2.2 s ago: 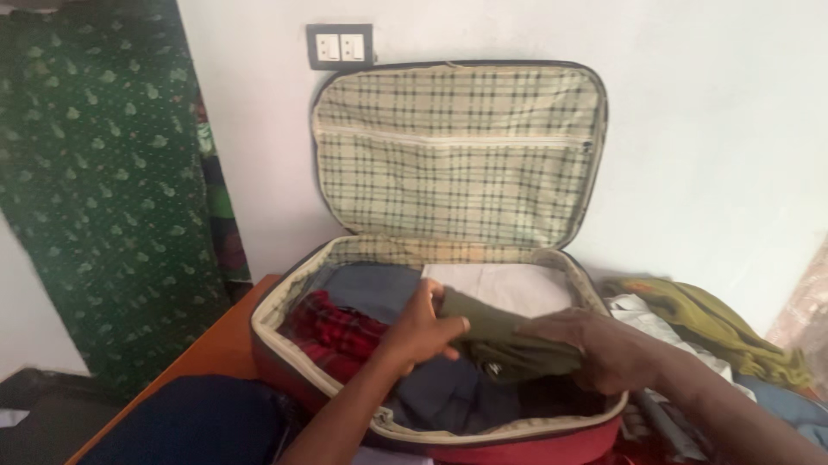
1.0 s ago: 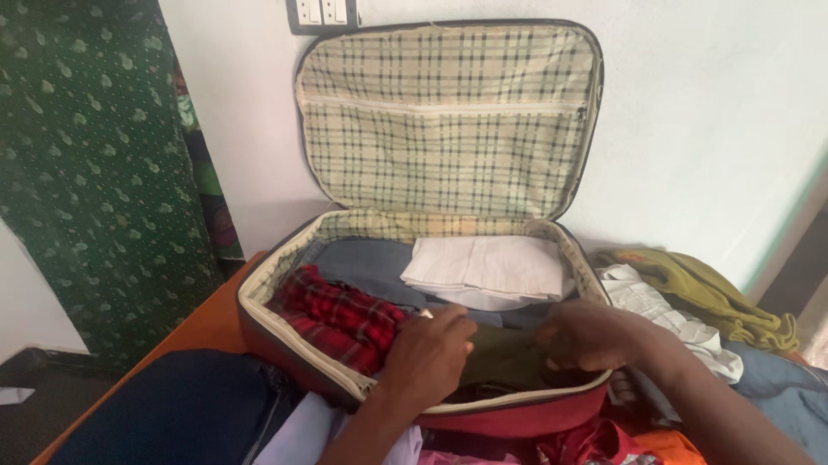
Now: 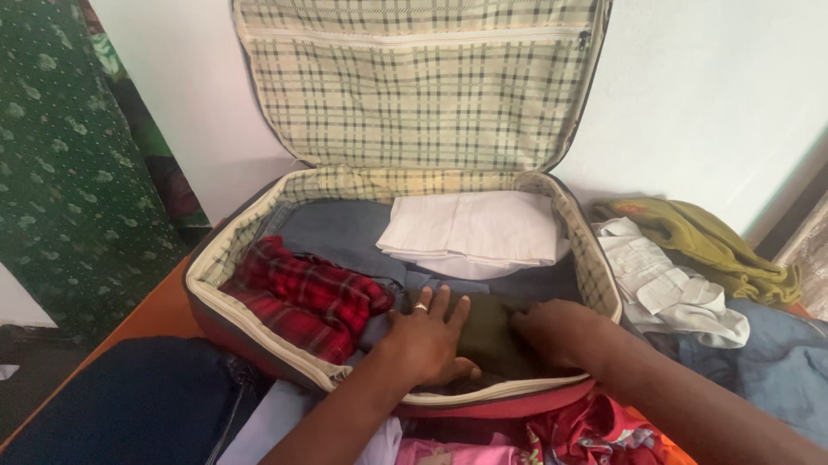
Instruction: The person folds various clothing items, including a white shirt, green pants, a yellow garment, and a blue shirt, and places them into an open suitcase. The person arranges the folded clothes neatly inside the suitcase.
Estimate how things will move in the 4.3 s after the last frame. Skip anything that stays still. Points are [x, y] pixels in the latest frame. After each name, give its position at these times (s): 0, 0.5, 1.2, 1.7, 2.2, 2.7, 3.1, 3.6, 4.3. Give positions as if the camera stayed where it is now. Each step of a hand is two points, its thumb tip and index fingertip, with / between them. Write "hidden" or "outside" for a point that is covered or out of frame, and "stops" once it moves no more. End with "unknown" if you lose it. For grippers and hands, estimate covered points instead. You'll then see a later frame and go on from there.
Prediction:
folded dark olive green pants: [489, 336] [487, 331] [492, 332] [515, 329] stops
mustard yellow embroidered cardigan: [696, 245] [696, 245] [696, 245] [696, 245] [696, 245] [696, 245] [688, 230] [701, 231] [685, 236]
left hand: [476, 373]/[462, 296] [477, 367]/[461, 303] [484, 377]/[468, 307] [512, 277]/[525, 260] [561, 249]/[563, 226] [568, 184]/[565, 188] [573, 190]/[569, 186] [692, 236]/[698, 222] [680, 254]/[694, 241]
right hand: [535, 349]/[527, 335] [536, 349]/[531, 337] [528, 337]/[513, 314] [528, 315]/[525, 273] [571, 261]/[563, 230] [566, 244]/[578, 193] [681, 241]/[690, 225] [690, 261]/[703, 239] [723, 281]/[715, 251]

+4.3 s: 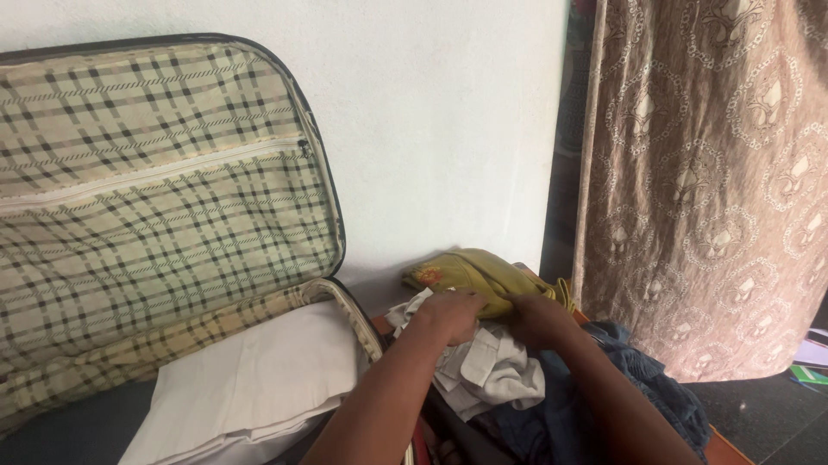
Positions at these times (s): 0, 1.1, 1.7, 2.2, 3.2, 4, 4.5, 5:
mustard yellow embroidered cardigan: [485, 282] [514, 252] [297, 328] [351, 459] outside outside [285, 454] [340, 442]
left hand: [473, 320]/[481, 299] [451, 295]/[360, 153] [224, 456]/[175, 395] outside outside outside outside outside
right hand: [518, 326]/[505, 297] [504, 175]/[485, 162] [320, 316]/[297, 305] outside/[475, 401] outside/[445, 412] [449, 408]/[410, 394] [402, 381]/[406, 313] [565, 330]/[547, 311]

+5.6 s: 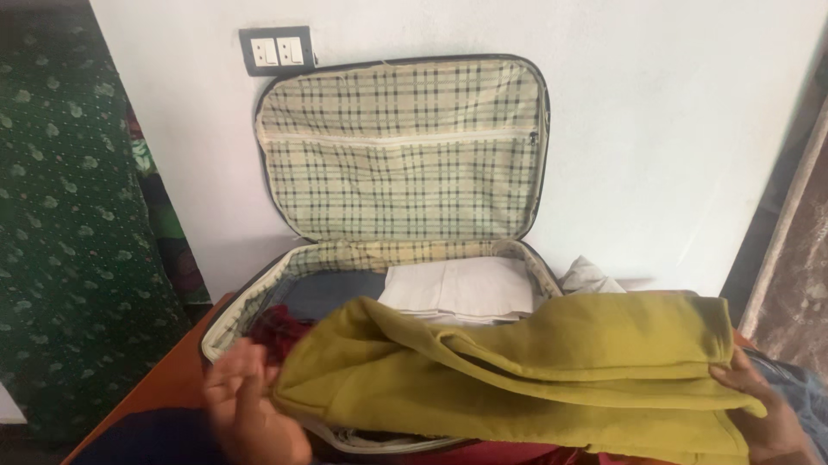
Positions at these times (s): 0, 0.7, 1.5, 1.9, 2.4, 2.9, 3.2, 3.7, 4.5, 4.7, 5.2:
mustard yellow embroidered cardigan: [511, 368] [544, 382] [529, 384] [524, 377] [522, 377] [529, 380] [522, 379] [525, 377] [525, 379] [520, 377] [534, 379]
left hand: [249, 358]/[231, 350] [427, 405]/[442, 385] outside/[489, 410] [484, 413]/[493, 393] [474, 304]/[483, 299] [477, 297]/[482, 277] [471, 442]/[479, 393] [499, 423]/[512, 398] [472, 401]/[487, 375] [471, 411]/[489, 382] [460, 353]/[472, 321]
right hand: [716, 361]/[717, 330] [785, 411]/[784, 370] [560, 452]/[583, 393] [543, 429]/[535, 389] [602, 342]/[591, 313] [627, 332]/[616, 312] [613, 428]/[602, 381] outside/[576, 382] [607, 427]/[599, 374] [653, 426]/[639, 379] [711, 361]/[693, 330]

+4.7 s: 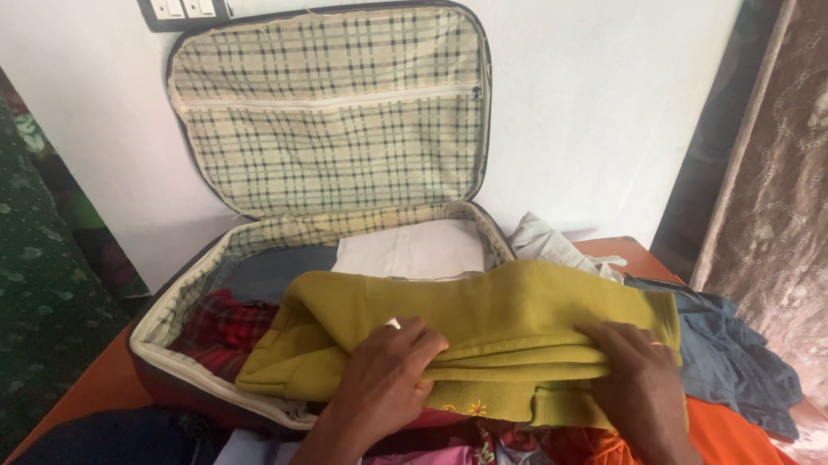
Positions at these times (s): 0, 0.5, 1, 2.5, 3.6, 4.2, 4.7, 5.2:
mustard yellow embroidered cardigan: [472, 338] [485, 339] [476, 343] [478, 350] [349, 323] [390, 318] [419, 329] [417, 332]
left hand: [425, 377]/[439, 347] [411, 322]/[420, 288] [441, 391]/[424, 369] [514, 379]/[505, 317] [476, 375]/[461, 318] [416, 353]/[431, 337] [378, 378]/[440, 326] [375, 384]/[429, 345]
right hand: [598, 369]/[584, 327] [647, 302]/[630, 276] [599, 411]/[604, 361] [535, 380]/[581, 333] [439, 380]/[429, 296] [472, 337]/[481, 268] [502, 335]/[486, 301] [504, 329]/[494, 295]

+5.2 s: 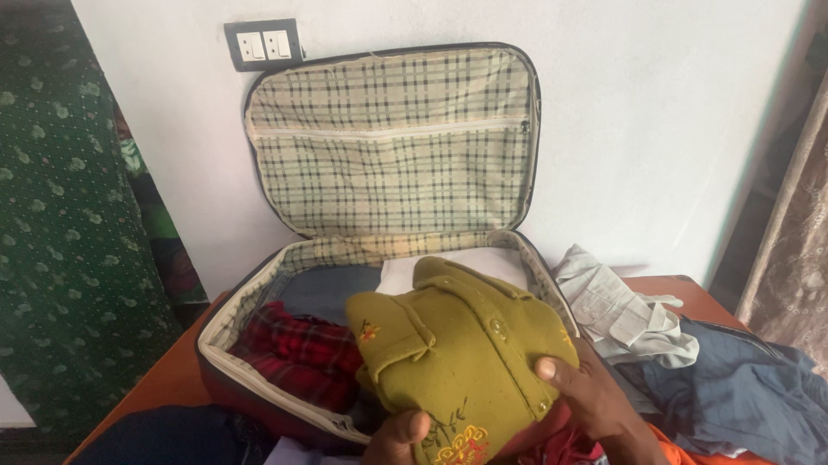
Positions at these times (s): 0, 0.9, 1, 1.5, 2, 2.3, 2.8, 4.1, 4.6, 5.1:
mustard yellow embroidered cardigan: [459, 355] [467, 368] [468, 369] [445, 367] [454, 365] [458, 366] [455, 358] [484, 322] [454, 266] [448, 264]
left hand: [420, 403]/[471, 369] [504, 425]/[493, 349] [505, 423]/[495, 351] [504, 404]/[496, 356] [494, 424]/[488, 399] outside/[446, 416] [443, 390]/[442, 342] [440, 353]/[442, 304] [411, 297]/[404, 260] [441, 323]/[415, 283]
right hand: [548, 360]/[536, 325] [561, 349]/[559, 327] [558, 352]/[555, 333] [490, 404]/[471, 356] [451, 410]/[431, 376] [462, 413]/[437, 371] [511, 410]/[503, 320] [522, 306]/[517, 285] [628, 309]/[543, 295] [548, 322]/[531, 297]

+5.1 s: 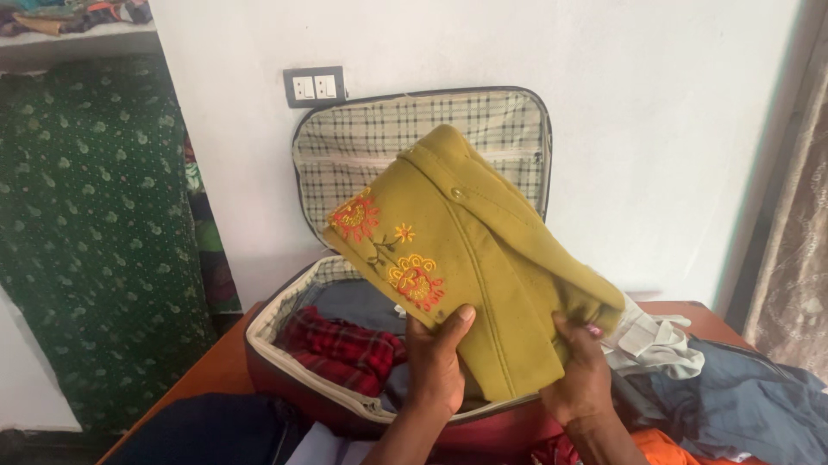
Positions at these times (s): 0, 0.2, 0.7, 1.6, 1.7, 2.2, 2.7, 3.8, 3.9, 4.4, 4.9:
mustard yellow embroidered cardigan: [472, 265] [474, 262] [487, 268] [367, 306] [360, 321] [358, 328] [350, 339] [360, 351] [357, 349] stops
left hand: [468, 311]/[444, 280] [466, 309]/[442, 277] [451, 316]/[453, 290] [293, 298]/[272, 292] [289, 308]/[265, 301] [278, 319]/[267, 301] [283, 324]/[271, 314] [299, 330]/[299, 331] [278, 322]/[284, 316] [253, 328]/[256, 333] [252, 342]/[253, 342]
right hand: [561, 317]/[546, 299] [563, 325]/[548, 306] [543, 348]/[546, 311] [400, 317]/[398, 304] [394, 313]/[389, 329] [391, 339]/[382, 343] [365, 320]/[355, 286] [312, 376]/[302, 346] [312, 376]/[303, 346] [291, 359]/[274, 331] [300, 339]/[286, 317]

